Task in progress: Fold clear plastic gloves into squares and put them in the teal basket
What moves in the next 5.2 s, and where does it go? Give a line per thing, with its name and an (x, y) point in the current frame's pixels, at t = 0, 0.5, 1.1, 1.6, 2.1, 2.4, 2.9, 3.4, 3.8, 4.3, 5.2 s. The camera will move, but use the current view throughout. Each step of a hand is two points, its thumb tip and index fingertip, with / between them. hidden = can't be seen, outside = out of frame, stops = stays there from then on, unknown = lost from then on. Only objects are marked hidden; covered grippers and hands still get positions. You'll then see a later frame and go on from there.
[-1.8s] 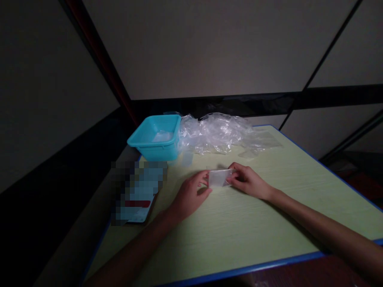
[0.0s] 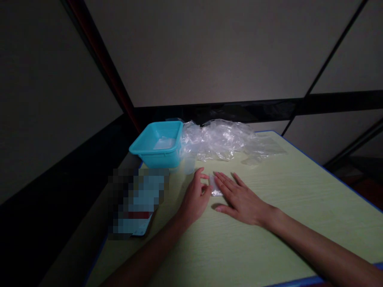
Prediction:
folded clear plastic glove: (217, 186) (215, 187) (216, 188) (219, 187) (227, 186) (227, 186) (222, 188) stops
left hand: (209, 186)/(205, 170) (207, 187)/(203, 170) (207, 188)/(207, 174) (206, 188)/(207, 176) (232, 211)/(224, 183) (232, 212)/(224, 183) (227, 211)/(221, 181) (220, 211)/(218, 183) (208, 207)/(216, 198) (214, 208)/(221, 185) (211, 195)/(216, 178)
right hand: (215, 212)/(212, 180) (215, 212)/(212, 181) (215, 212)/(212, 181) (224, 192)/(218, 171) (236, 171)/(228, 165) (235, 175)/(225, 167) (224, 206)/(219, 179) (225, 208)/(219, 180) (225, 208)/(218, 180) (225, 211)/(217, 180) (230, 198)/(218, 182)

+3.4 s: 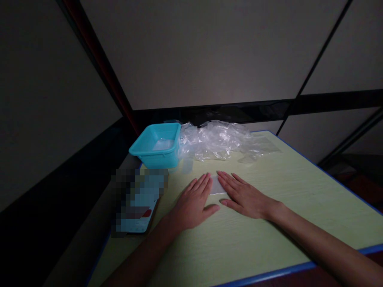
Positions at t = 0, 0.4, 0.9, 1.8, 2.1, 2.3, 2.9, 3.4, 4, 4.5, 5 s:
left hand: (218, 208)/(215, 181) (207, 204)/(214, 195) (212, 205)/(219, 183) (209, 193)/(214, 177) (214, 188)/(221, 181) (216, 190)/(222, 181) (217, 192)/(220, 182) (217, 193)/(219, 183) (218, 189)/(221, 184) (217, 193)/(219, 185) (215, 194)/(215, 182)
right hand: (222, 204)/(216, 178) (223, 204)/(216, 178) (222, 207)/(215, 179) (227, 195)/(215, 180) (223, 186)/(214, 179) (222, 187)/(215, 180) (220, 192)/(215, 179) (220, 193)/(215, 178) (219, 193)/(215, 176) (221, 193)/(216, 174) (226, 193)/(222, 171)

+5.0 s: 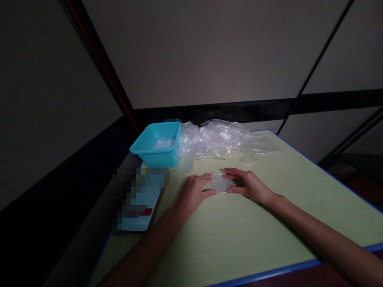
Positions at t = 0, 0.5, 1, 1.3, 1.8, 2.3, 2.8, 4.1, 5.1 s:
left hand: (215, 193)/(215, 182) (214, 195)/(213, 172) (216, 200)/(214, 171) (216, 199)/(214, 171) (216, 197)/(216, 175) (216, 182)/(211, 186) (216, 179)/(211, 181) (213, 182)/(214, 170) (178, 170)/(179, 149)
right hand: (227, 192)/(222, 170) (229, 189)/(224, 171) (233, 195)/(227, 191) (232, 192)/(227, 191) (230, 184)/(223, 181) (229, 177)/(227, 164) (224, 183)/(223, 177) (221, 178)/(219, 171) (224, 179)/(222, 178)

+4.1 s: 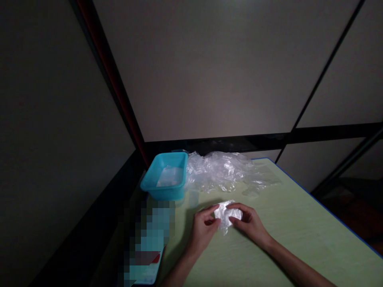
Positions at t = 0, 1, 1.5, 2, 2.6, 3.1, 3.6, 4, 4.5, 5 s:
folded clear plastic glove: (227, 215) (230, 219) hidden hidden (186, 155) (173, 157) (175, 173) (174, 178) stops
left hand: (221, 221)/(222, 206) (188, 209)/(190, 187) (182, 210)/(183, 189) (183, 211)/(184, 192) stops

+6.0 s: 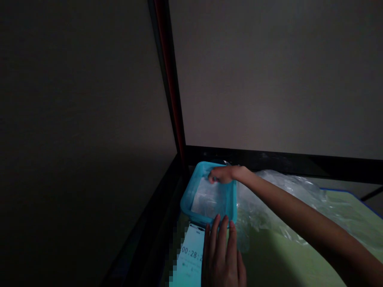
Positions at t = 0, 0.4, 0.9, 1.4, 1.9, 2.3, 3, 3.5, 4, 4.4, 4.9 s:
folded clear plastic glove: (212, 187) (213, 187) (211, 189) (212, 189) (216, 188) (229, 190) (222, 213) (223, 200) (218, 185) (215, 206) (216, 209)
left hand: (229, 250)/(234, 225) (228, 250)/(234, 226) (229, 250)/(234, 224) (228, 250)/(234, 224) (227, 250)/(234, 224) (222, 244)/(225, 223) (211, 211)/(196, 199) (209, 221)/(206, 207) (231, 246)/(235, 227) (231, 251)/(237, 235) (233, 251)/(240, 237)
right hand: (219, 183)/(213, 187) (219, 181)/(212, 185) (218, 187)/(208, 191) (218, 186)/(212, 189) (217, 181)/(216, 186) (231, 183)/(234, 186) (222, 188)/(208, 179) (222, 195)/(215, 178) (217, 181)/(210, 171) (218, 205)/(207, 205) (220, 206)/(209, 212)

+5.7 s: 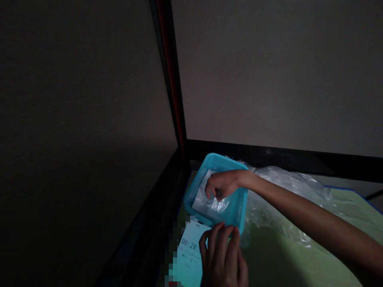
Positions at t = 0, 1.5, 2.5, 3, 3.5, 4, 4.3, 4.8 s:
folded clear plastic glove: (216, 203) (211, 201) (211, 200) (212, 192) stops
teal plastic basket: (217, 194) (218, 193) (217, 193) (214, 193) (210, 188) stops
left hand: (232, 246)/(240, 233) (234, 247)/(242, 232) (234, 247)/(242, 231) (231, 245)/(238, 225) (234, 239)/(234, 213) (261, 282)/(279, 259) (266, 284)/(285, 281) (266, 274)/(278, 285)
right hand: (220, 202)/(209, 202) (210, 198)/(207, 189) (211, 188)/(209, 188) (226, 187)/(226, 190) (334, 253)/(334, 244) unknown

